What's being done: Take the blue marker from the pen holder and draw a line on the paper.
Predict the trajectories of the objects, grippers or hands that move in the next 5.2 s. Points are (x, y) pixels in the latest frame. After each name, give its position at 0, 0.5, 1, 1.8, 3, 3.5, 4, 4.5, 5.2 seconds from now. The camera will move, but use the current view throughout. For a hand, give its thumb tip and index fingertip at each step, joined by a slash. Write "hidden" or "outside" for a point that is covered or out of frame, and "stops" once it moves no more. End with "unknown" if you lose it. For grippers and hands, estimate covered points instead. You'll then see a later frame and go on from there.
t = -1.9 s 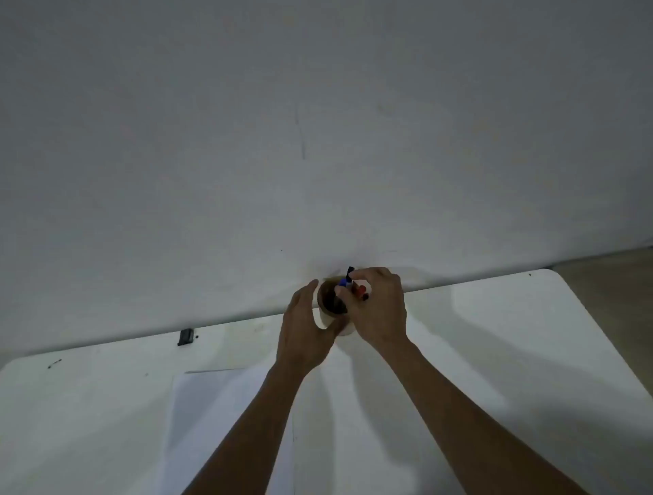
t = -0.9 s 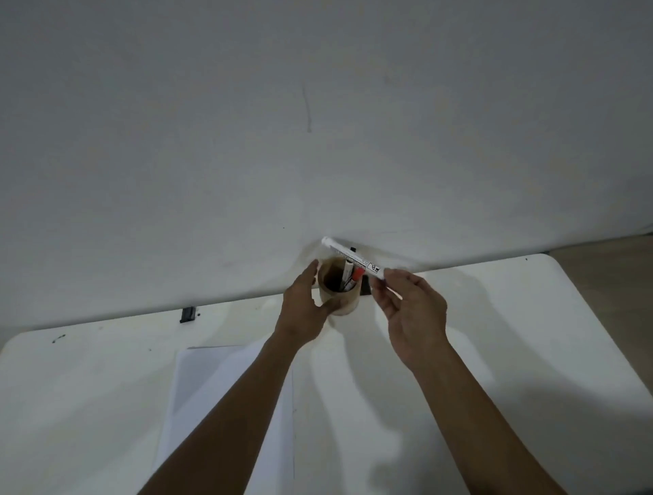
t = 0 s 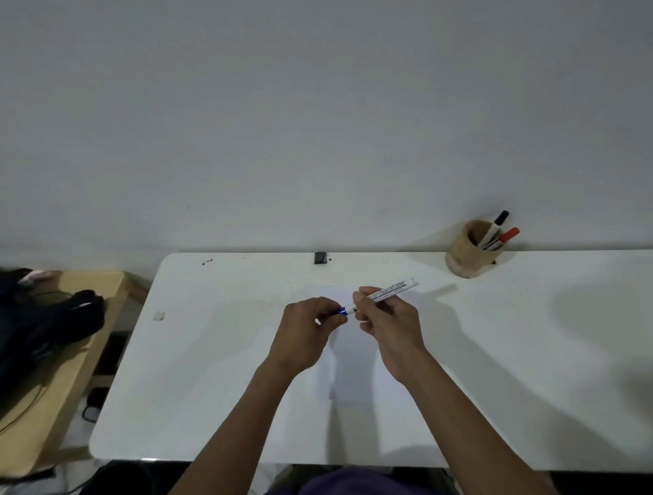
blue marker: (385, 294) (389, 285) (381, 292) (370, 288) (354, 291) (355, 292) (364, 282) (368, 292) (367, 256)
blue marker cap: (340, 312) (315, 310) (292, 287) (294, 287) (294, 287) (294, 287) (294, 287) (294, 287) (314, 248)
left hand: (340, 318)/(342, 315) (318, 308)/(301, 328) (289, 290)/(288, 294) (315, 326)/(316, 306) (320, 327)/(318, 307) (321, 327)/(318, 308) (320, 325)/(318, 306) (297, 287)/(292, 279) (308, 246)/(322, 250)
right hand: (356, 296)/(359, 295) (377, 281)/(375, 283) (370, 289)/(370, 290) (347, 292)/(356, 287) (332, 290)/(343, 294) (332, 294)/(343, 297) (341, 281)/(351, 278) (341, 293)/(350, 289) (335, 246)/(343, 251)

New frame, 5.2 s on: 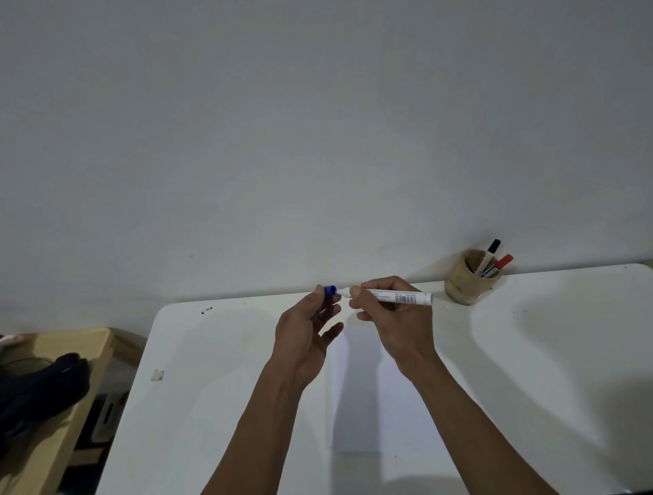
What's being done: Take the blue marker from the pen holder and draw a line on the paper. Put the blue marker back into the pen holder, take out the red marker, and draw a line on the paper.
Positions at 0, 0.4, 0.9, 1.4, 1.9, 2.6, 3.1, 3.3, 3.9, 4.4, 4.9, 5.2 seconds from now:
blue marker: (387, 296) (396, 304) (393, 296) (488, 292) (502, 241) (476, 261) stops
blue marker cap: (330, 291) (346, 302) (364, 279) (506, 260) (522, 223) (478, 251) (485, 244) stops
red marker: (493, 270) (493, 270) (493, 270) (493, 270) (493, 270) (493, 270) (493, 270) (503, 265) (527, 261) (445, 300) (391, 332) (380, 343)
red marker cap: (504, 261) (504, 261) (504, 261) (504, 261) hidden hidden (502, 260) (517, 255) (526, 293) (404, 314) (342, 347) (337, 360)
left hand: (324, 289)/(338, 292) (341, 300)/(355, 303) (365, 280)/(374, 281) (494, 266)/(502, 260) (496, 284)/(460, 252) (490, 285)/(473, 257) (497, 282)/(474, 254) (497, 279)/(477, 253) (480, 290)/(448, 260) (406, 319)/(398, 304) (351, 353)/(349, 340) (338, 362)/(340, 361)
right hand: (355, 288)/(362, 293) (362, 297)/(367, 298) (415, 309)/(425, 309) (494, 289)/(516, 243) (518, 224)/(524, 215) (479, 254)/(489, 247) (496, 261)/(499, 260) (510, 253)/(514, 258) (527, 282)/(518, 268) (419, 309)/(426, 302) (371, 329)/(370, 333) (360, 342)/(356, 349)

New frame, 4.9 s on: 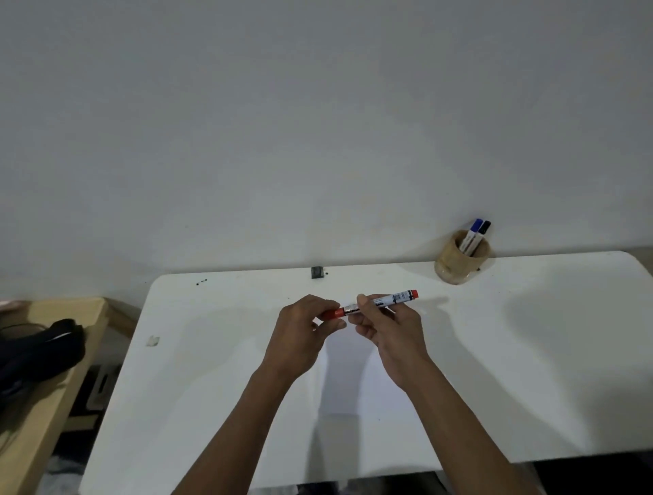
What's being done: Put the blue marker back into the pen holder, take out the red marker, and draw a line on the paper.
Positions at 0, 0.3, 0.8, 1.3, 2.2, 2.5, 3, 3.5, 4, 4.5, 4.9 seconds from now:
red marker: (380, 301) (368, 312) (395, 296) (403, 302) (371, 304) (363, 306) (360, 306) (359, 306) (360, 307) (372, 297) (381, 297)
red marker cap: (333, 313) (327, 326) (300, 314) (303, 302) stops
left hand: (341, 320)/(339, 308) (328, 328)/(330, 327) (301, 315)/(298, 315) (304, 308)/(304, 310) (328, 355)/(327, 331) (330, 355)/(326, 332) (330, 355)/(323, 330) (330, 355)/(323, 330) (331, 354)/(323, 330) (331, 354)/(323, 329) (306, 313)/(293, 297)
right hand: (361, 297)/(360, 302) (350, 310)/(346, 316) (381, 292)/(379, 295) (389, 300)/(387, 301) (348, 309)/(353, 304) (340, 309)/(347, 306) (338, 309)/(345, 307) (336, 309)/(344, 309) (337, 311)/(346, 311) (347, 300)/(353, 295) (358, 294)/(361, 289)

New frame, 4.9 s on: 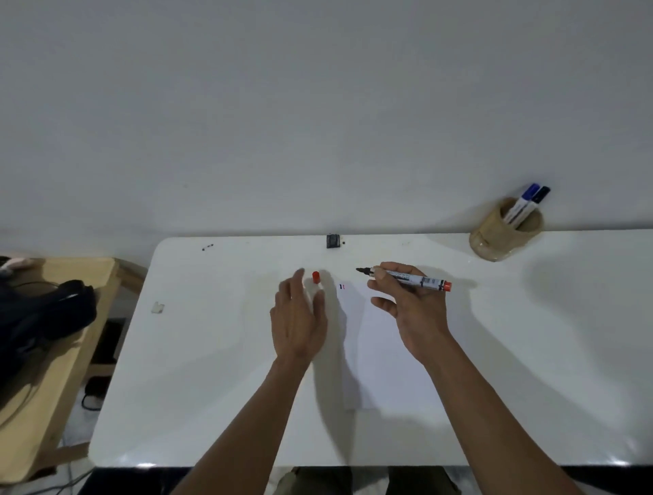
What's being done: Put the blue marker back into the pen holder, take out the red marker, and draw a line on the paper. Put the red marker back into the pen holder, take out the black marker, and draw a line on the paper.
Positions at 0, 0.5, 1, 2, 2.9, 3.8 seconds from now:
red marker: (405, 279) (417, 278) (407, 276) (380, 275) (572, 195) (526, 216)
red marker cap: (316, 277) (322, 273) (334, 279) (352, 252) (612, 168) (542, 202)
left hand: (318, 290)/(303, 271) (329, 276)/(328, 270) (324, 275)/(338, 276) (357, 255)/(357, 239) (532, 240)/(495, 199) (534, 241)/(509, 206)
right hand: (377, 274)/(381, 267) (388, 275)/(393, 270) (372, 271)/(377, 276) (398, 298)/(412, 290) (598, 179)/(628, 156) (534, 196)/(546, 193)

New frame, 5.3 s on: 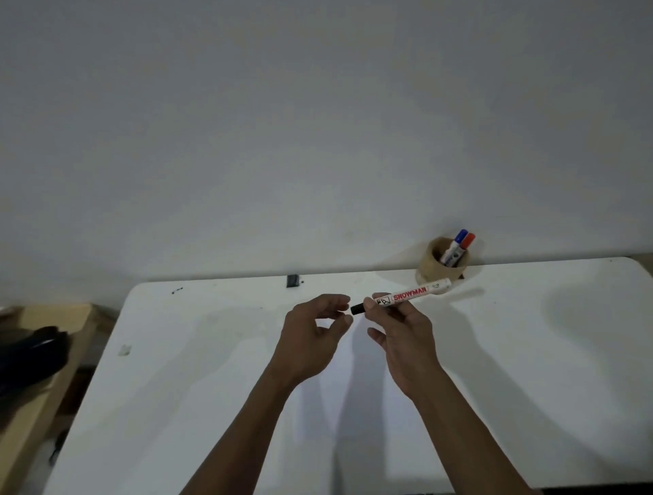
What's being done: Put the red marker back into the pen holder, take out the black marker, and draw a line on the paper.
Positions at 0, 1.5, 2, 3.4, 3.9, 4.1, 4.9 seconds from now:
black marker: (405, 295) (354, 311) (344, 309) (336, 317) (335, 318) (335, 317) (348, 309)
black marker cap: (358, 308) (260, 321) (277, 314) stops
left hand: (347, 317)/(349, 297) (265, 322)/(264, 321) (276, 318)/(279, 319) (300, 360)/(295, 337) stops
right hand: (366, 303)/(369, 298) (342, 309)/(337, 310) (329, 308)/(327, 309) (314, 318)/(323, 320) (314, 321)/(323, 323) (312, 321)/(323, 323) (324, 313)/(331, 308)

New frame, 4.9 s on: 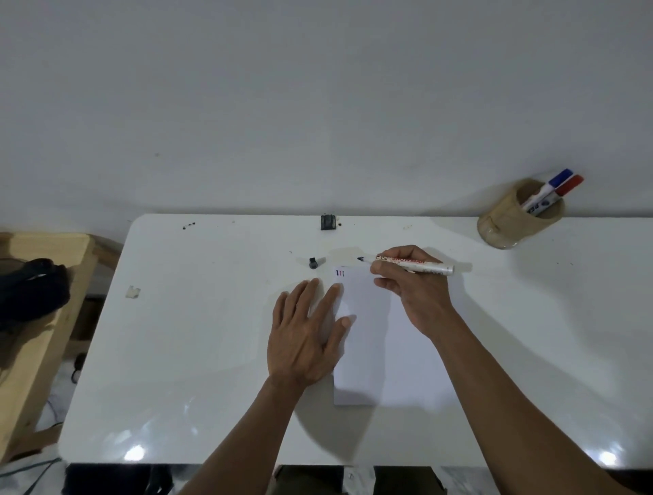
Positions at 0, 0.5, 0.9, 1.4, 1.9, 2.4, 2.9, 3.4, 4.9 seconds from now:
black marker: (407, 264) (420, 280) (410, 264) (399, 271) (413, 276) (396, 273) (469, 277) (616, 199) (552, 206)
black marker cap: (313, 262) (311, 260) (316, 258) (325, 261) (341, 271) (335, 263) (472, 214) outside (571, 189)
left hand: (342, 316)/(333, 287) (309, 262)/(312, 253) (309, 252)/(316, 251) (314, 255)/(329, 256) (333, 269)/(341, 262) (329, 263)/(332, 252) (466, 214)/(475, 200) (532, 212)/(518, 190) (539, 233)/(520, 193)
right hand: (374, 267)/(384, 262) (385, 276)/(394, 269) (369, 258)/(380, 256) (351, 263)/(364, 266) (363, 269)/(373, 274) (423, 266)/(425, 269) (459, 271)/(458, 260) (613, 194)/outside (558, 200)/(568, 199)

